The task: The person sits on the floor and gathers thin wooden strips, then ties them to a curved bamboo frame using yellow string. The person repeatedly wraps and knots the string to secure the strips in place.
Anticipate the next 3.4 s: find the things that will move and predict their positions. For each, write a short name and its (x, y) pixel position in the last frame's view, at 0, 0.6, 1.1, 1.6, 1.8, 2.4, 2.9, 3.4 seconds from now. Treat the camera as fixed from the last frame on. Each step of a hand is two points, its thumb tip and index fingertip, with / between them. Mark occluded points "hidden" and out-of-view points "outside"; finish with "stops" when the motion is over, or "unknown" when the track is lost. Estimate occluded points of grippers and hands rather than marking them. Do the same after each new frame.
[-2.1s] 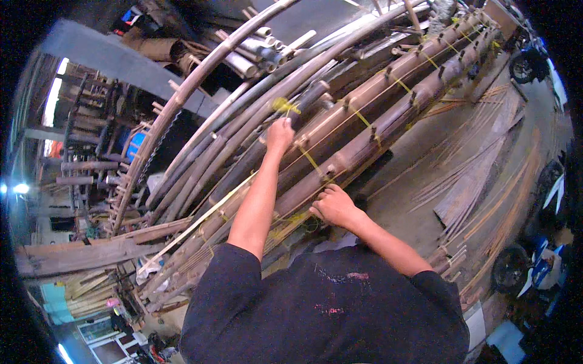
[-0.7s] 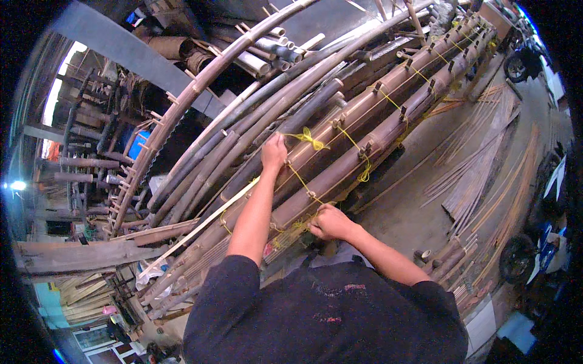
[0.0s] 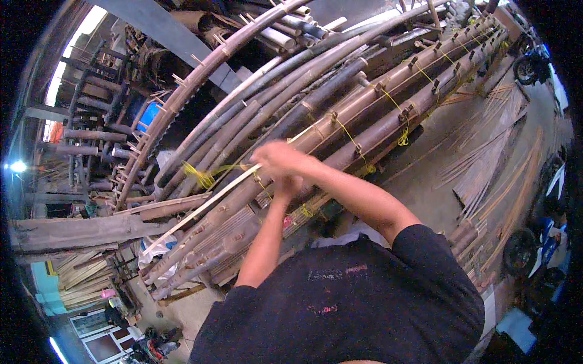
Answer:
yellow string: (392, 100) (392, 100) (392, 100) (392, 100) (392, 100) (392, 100) (392, 100) (378, 112)
yellow string: (232, 168) (313, 163) (308, 169) stops
yellow string: hidden hidden (274, 187) (242, 176) (276, 203) (283, 201) (268, 195) hidden
left hand: (304, 164)/(298, 153) (286, 113)/(291, 113) (271, 192)/(270, 192) (271, 187)/(274, 186) (270, 188)/(272, 187) (259, 147)/(260, 148) (267, 134)/(262, 130) (362, 156)/(350, 149)
right hand: (264, 152)/(269, 151) (316, 212)/(327, 214) (301, 203)/(295, 208) (242, 174)/(252, 180) (274, 237)/(286, 234) (363, 189)/(351, 191) (405, 163)/(416, 154) (391, 175)/(389, 171)

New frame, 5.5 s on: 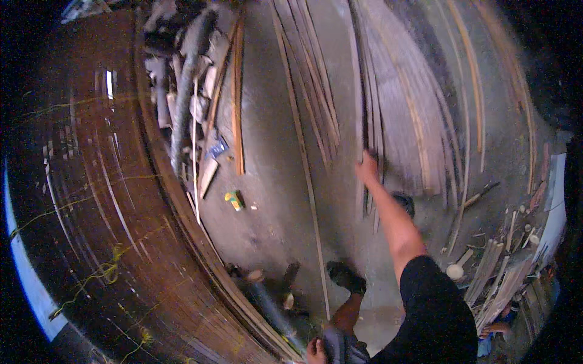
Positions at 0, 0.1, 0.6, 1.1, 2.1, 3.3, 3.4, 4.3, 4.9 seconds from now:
long thin wooden strip: (360, 118) (342, 122) hidden (80, 362) (99, 196) (18, 186) (17, 188) hidden (26, 114)
left hand: (326, 347)/(319, 337) (315, 334)/(307, 323) unknown
right hand: (349, 165)/(358, 157) (339, 185)/(345, 177) outside/(274, 363) unknown

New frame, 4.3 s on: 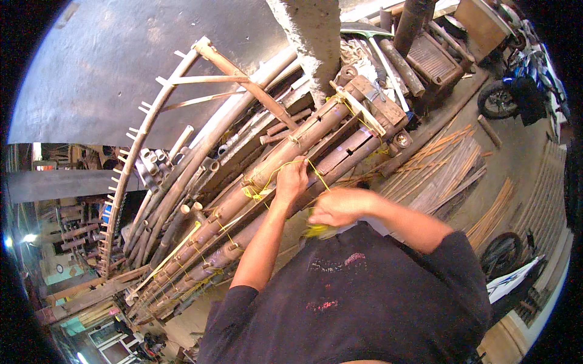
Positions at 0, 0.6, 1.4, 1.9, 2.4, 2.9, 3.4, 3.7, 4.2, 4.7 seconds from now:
long thin wooden strip: (246, 214) (290, 175) (285, 182) (330, 145) (330, 145) (221, 232) (248, 207) (248, 207) (197, 258) (192, 260)
yellow string: (351, 109) (351, 109) (341, 123) (357, 119) (358, 112) stops
yellow string: (312, 170) (311, 160) (294, 167) stops
yellow string: (264, 181) (264, 181) (264, 181) (264, 181) (264, 181) (271, 182) (263, 199) (263, 195) (257, 204) (257, 204)
yellow string: (190, 283) (190, 283) (190, 283) (190, 283) (190, 283) (190, 283) (190, 283) (190, 283) (194, 273) (167, 250)
left hand: (307, 160)/(307, 160) (304, 115)/(296, 119) (352, 127)/(350, 125) (323, 75)/(324, 77) (254, 183)/(247, 180) (267, 196)/(268, 194) (233, 154)/(239, 153) (194, 145)/(196, 143) (234, 227)/(231, 222) (229, 223)/(233, 220)
right hand: (313, 211)/(321, 208) (358, 185)/(356, 177) (323, 92)/(328, 98) (370, 171)/(377, 175) (293, 222)/(288, 223) (228, 176)/(239, 169) (282, 237)/(294, 239) (350, 219)/(341, 221) (243, 238)/(239, 234) (202, 237)/(215, 232)

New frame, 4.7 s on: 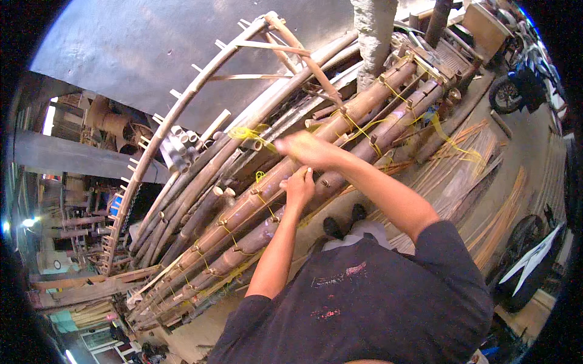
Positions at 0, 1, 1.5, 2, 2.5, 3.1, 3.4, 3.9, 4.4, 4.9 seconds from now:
long thin wooden strip: (260, 211) (261, 210) (261, 210) (222, 240) (253, 214) (218, 245) (223, 230) (250, 213) (250, 213) (216, 242)
yellow string: (273, 147) (309, 177) (308, 173) stops
yellow string: (265, 202) (265, 202) (272, 203) (237, 195) (263, 205) (222, 237) stops
yellow string: (230, 235) (230, 235) (230, 235) (230, 235) (205, 240) (179, 244) (202, 220) (215, 250) (198, 263) (199, 248)
left hand: (311, 169)/(312, 169) (165, 114)/(166, 109) (265, 197)/(263, 193) (268, 197)/(270, 197) (251, 156)/(253, 156) (236, 221)/(234, 213) (237, 220)/(240, 218) (210, 203)/(216, 200) (198, 206)/(201, 203) (213, 246)/(211, 240)
right hand: (289, 170)/(301, 170) (411, 214)/(403, 216) (309, 212)/(299, 214) (240, 200)/(256, 203) (270, 242)/(283, 239) (192, 236)/(202, 235) (203, 208)/(214, 211) (238, 275)/(244, 276) (230, 284)/(239, 276) (198, 257)/(196, 257)

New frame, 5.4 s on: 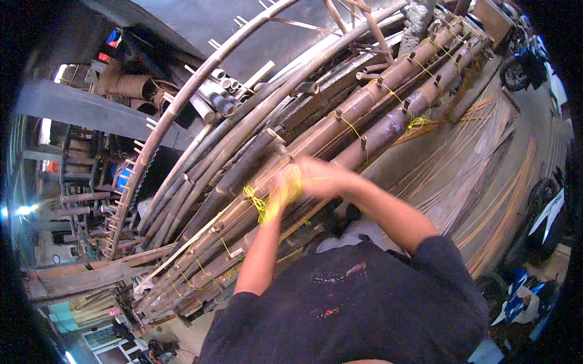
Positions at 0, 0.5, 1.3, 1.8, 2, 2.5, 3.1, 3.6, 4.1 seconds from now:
long thin wooden strip: (305, 162) (294, 173) (278, 185) (282, 181) (282, 181) (266, 194) (277, 189) (277, 189) (254, 202)
yellow string: (284, 189) (299, 173) (350, 127) (350, 127) (350, 127) (350, 127) (350, 127) (350, 127) hidden
yellow string: (255, 200) (241, 200) (220, 199) (254, 211) stops
yellow string: hidden hidden hidden hidden hidden (174, 243) (217, 257) (238, 233) (220, 246)
yellow string: hidden hidden hidden hidden hidden (185, 274) (185, 274) (185, 274) (165, 280)
left hand: (296, 167)/(296, 165) (274, 132)/(273, 137) (261, 201)/(262, 196) (238, 164)/(244, 166) (240, 170)/(242, 172) (229, 233)/(224, 225) (214, 224)/(220, 224) (207, 206)/(209, 207) (209, 248)/(204, 242)
right hand: (285, 183)/(294, 191) (309, 223)/(315, 218) (230, 186)/(241, 181) (268, 247)/(280, 247) (267, 256)/(267, 247) (193, 250)/(197, 247) (227, 276)/(240, 274) (291, 259)/(278, 259) (169, 267)/(173, 263)

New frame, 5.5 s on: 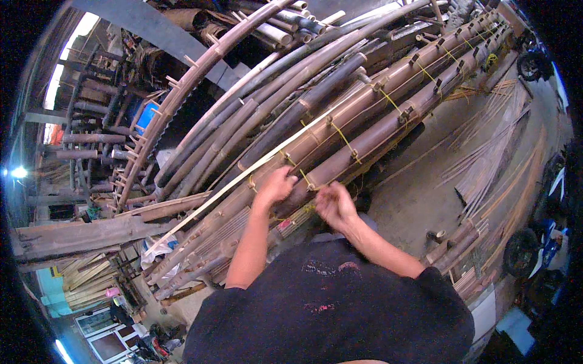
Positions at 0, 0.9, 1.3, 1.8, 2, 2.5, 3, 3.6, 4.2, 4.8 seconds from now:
long thin wooden strip: (360, 121) (360, 121) (360, 121) (342, 126) (354, 130) (339, 138) hidden hidden hidden hidden
yellow string: (253, 187) (253, 187) (253, 187) (227, 171) (231, 177) (260, 215) (276, 210) hidden hidden hidden
left hand: (291, 171)/(286, 167) (278, 132)/(283, 137) (254, 166)/(251, 171) (268, 192)/(271, 191) (265, 188)/(272, 188) (246, 176)/(253, 175) (245, 147)/(241, 146) (442, 103)/(438, 95) (467, 162)/(461, 160) (463, 172)/(457, 171)
right hand: (330, 182)/(323, 184) (307, 221)/(319, 222) (286, 235)/(284, 230) (240, 179)/(250, 170) (247, 174)/(257, 167) (271, 241)/(283, 241) (340, 227)/(337, 227) (444, 216)/(441, 218) (470, 204)/(467, 208) (469, 209)/(471, 210)

